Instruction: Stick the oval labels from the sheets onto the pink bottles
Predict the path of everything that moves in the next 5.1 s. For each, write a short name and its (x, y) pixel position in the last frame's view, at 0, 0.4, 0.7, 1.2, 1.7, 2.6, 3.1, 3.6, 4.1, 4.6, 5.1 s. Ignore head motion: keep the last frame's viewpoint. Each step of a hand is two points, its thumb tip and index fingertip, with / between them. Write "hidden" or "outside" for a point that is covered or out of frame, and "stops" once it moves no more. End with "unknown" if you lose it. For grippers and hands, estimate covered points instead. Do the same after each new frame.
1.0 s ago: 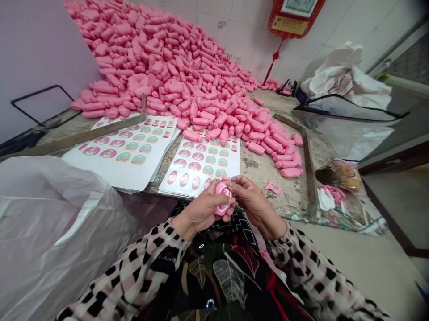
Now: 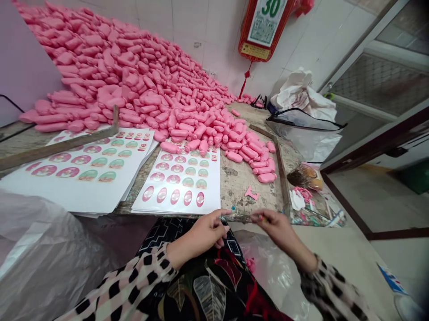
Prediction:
pink plastic bottle: (234, 157) (225, 166) (215, 176) (185, 205) (195, 224) (197, 224) (181, 210) (182, 212) (183, 214) (201, 221) hidden
pink oval label: (200, 199) (200, 199) (200, 199) (200, 199) (200, 199) (200, 193) (187, 206) (185, 212) (185, 215) (203, 223) hidden
left hand: (231, 227)/(232, 215) (221, 224)/(224, 211) (208, 201)/(206, 190) (195, 210)/(197, 203) (194, 229)/(204, 208) (195, 227)/(206, 206) (175, 187)/(193, 190) (171, 188)/(195, 190) (177, 189)/(195, 190) (213, 217)/(205, 193) (227, 232)/(224, 209)
right hand: (254, 217)/(251, 217) (232, 160)/(232, 156) (218, 176)/(217, 172) (212, 194)/(210, 194) (209, 196)/(211, 198) (203, 191)/(209, 194) (195, 204)/(202, 207) (191, 207)/(197, 211) (192, 210)/(202, 206) (206, 209)/(206, 210) unknown

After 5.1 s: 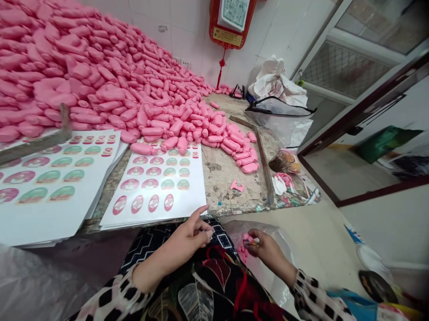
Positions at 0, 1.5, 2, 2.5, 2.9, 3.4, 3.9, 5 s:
pink plastic bottle: hidden (147, 218) (170, 230) (171, 230) (171, 231) (139, 226) (145, 227) (221, 230)
pink oval label: (168, 202) (168, 202) (168, 202) (168, 204) (163, 199) (143, 226) (145, 229) (223, 234)
left hand: (213, 232)/(209, 208) (160, 223)/(158, 213) (163, 237)/(175, 212) (169, 233)/(176, 207) (167, 235)/(177, 210) (119, 202)/(155, 200) (125, 203)/(162, 200) (212, 243)/(213, 205)

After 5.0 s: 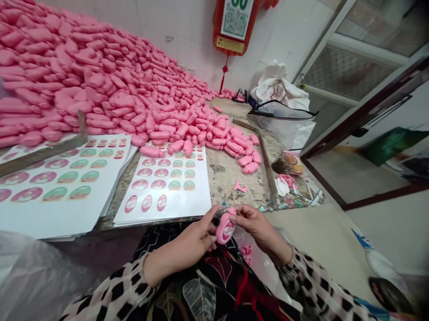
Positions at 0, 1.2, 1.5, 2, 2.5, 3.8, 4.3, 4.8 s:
pink plastic bottle: (250, 168) (179, 218) (148, 221) (168, 229) (171, 229) (175, 199) (173, 204) (196, 213)
pink oval label: (162, 202) (162, 202) (162, 202) (162, 202) (161, 204) (167, 201) (163, 206) (191, 217)
left hand: (217, 239)/(217, 204) (176, 211)/(184, 204) (155, 223)/(154, 218) (158, 237)/(168, 213) (161, 236)/(169, 209) (146, 181)/(178, 182) (147, 183)/(176, 185) (203, 229)/(194, 191)
right hand: (231, 217)/(231, 216) (177, 214)/(177, 202) (173, 197)/(172, 198) (171, 198)/(174, 199) (166, 200)/(172, 204) (174, 197)/(183, 197) (175, 198)/(187, 194) (189, 204)/(190, 205)

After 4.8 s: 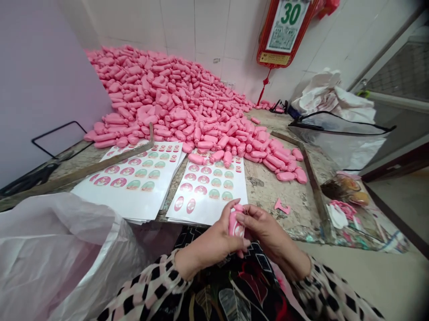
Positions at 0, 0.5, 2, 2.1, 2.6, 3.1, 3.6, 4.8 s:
pink plastic bottle: (237, 224) (297, 281) hidden hidden hidden hidden hidden hidden
pink plastic bottle: (196, 159) (205, 159) (193, 233) (193, 233) (195, 231) (198, 232) (197, 231) (213, 214)
pink oval label: (191, 205) (191, 205) (191, 205) (191, 205) (191, 205) (191, 206) (192, 198) (215, 215)
left hand: (253, 244)/(240, 201) (203, 166)/(209, 155) (193, 234)/(198, 215) (193, 233)/(198, 215) (193, 234)/(199, 214) (195, 234)/(200, 212) (194, 234)/(201, 213) (203, 191)/(224, 193)
right hand: (240, 215)/(237, 215) (294, 281)/(295, 286) (200, 199)/(202, 199) (200, 200)/(202, 200) (200, 201)/(202, 202) (197, 204)/(201, 208) (195, 198)/(202, 199) (221, 213)/(226, 215)

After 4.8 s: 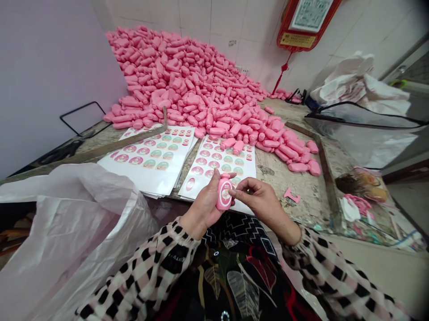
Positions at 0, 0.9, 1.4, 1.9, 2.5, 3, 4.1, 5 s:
pink plastic bottle: (224, 193) (241, 204) (295, 245) hidden hidden hidden hidden hidden
pink plastic bottle: (298, 167) (298, 167) (298, 167) (298, 167) (254, 193) (202, 207) stops
pink oval label: (226, 193) (242, 209) (297, 251) hidden hidden hidden hidden hidden
left hand: (216, 170)/(235, 175) (258, 218)/(243, 182) (258, 227)/(257, 200) (257, 223)/(259, 208) (234, 190)/(248, 199) (209, 206)/(210, 200) (192, 214)/(200, 195) (194, 213)/(202, 194)
right hand: (233, 191)/(237, 194) (244, 197)/(241, 200) (289, 239)/(290, 241) (304, 184)/(299, 183) (262, 199)/(252, 184) (212, 181)/(210, 183) (198, 182)/(200, 184) (192, 181)/(198, 182)

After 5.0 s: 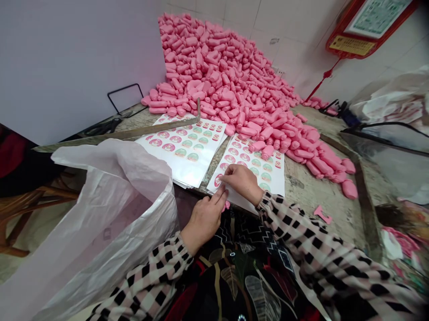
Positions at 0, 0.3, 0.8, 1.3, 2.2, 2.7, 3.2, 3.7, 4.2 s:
pink plastic bottle: (227, 205) (226, 205) (236, 202) (248, 204) (287, 214) hidden hidden hidden hidden
pink plastic bottle: (257, 146) (257, 146) (257, 146) (257, 146) (257, 146) (259, 144) (256, 145) (246, 220) (203, 200)
pink oval label: (219, 180) (225, 175) (239, 198) (243, 203) (277, 219) hidden hidden hidden hidden
small metal blade tool: hidden hidden hidden hidden hidden hidden hidden (271, 224) (257, 212)
left hand: (219, 210)/(229, 192) (219, 210)/(230, 193) (227, 180)/(241, 186) (238, 179)/(255, 187) (299, 221)/(279, 194) (267, 153)/(267, 146) (266, 149)/(263, 146) (255, 208)/(251, 203) (229, 197)/(224, 185)
right hand: (222, 177)/(227, 179) (229, 173)/(235, 176) (248, 198)/(252, 200) (254, 201)/(256, 205) (282, 206)/(274, 210) unknown

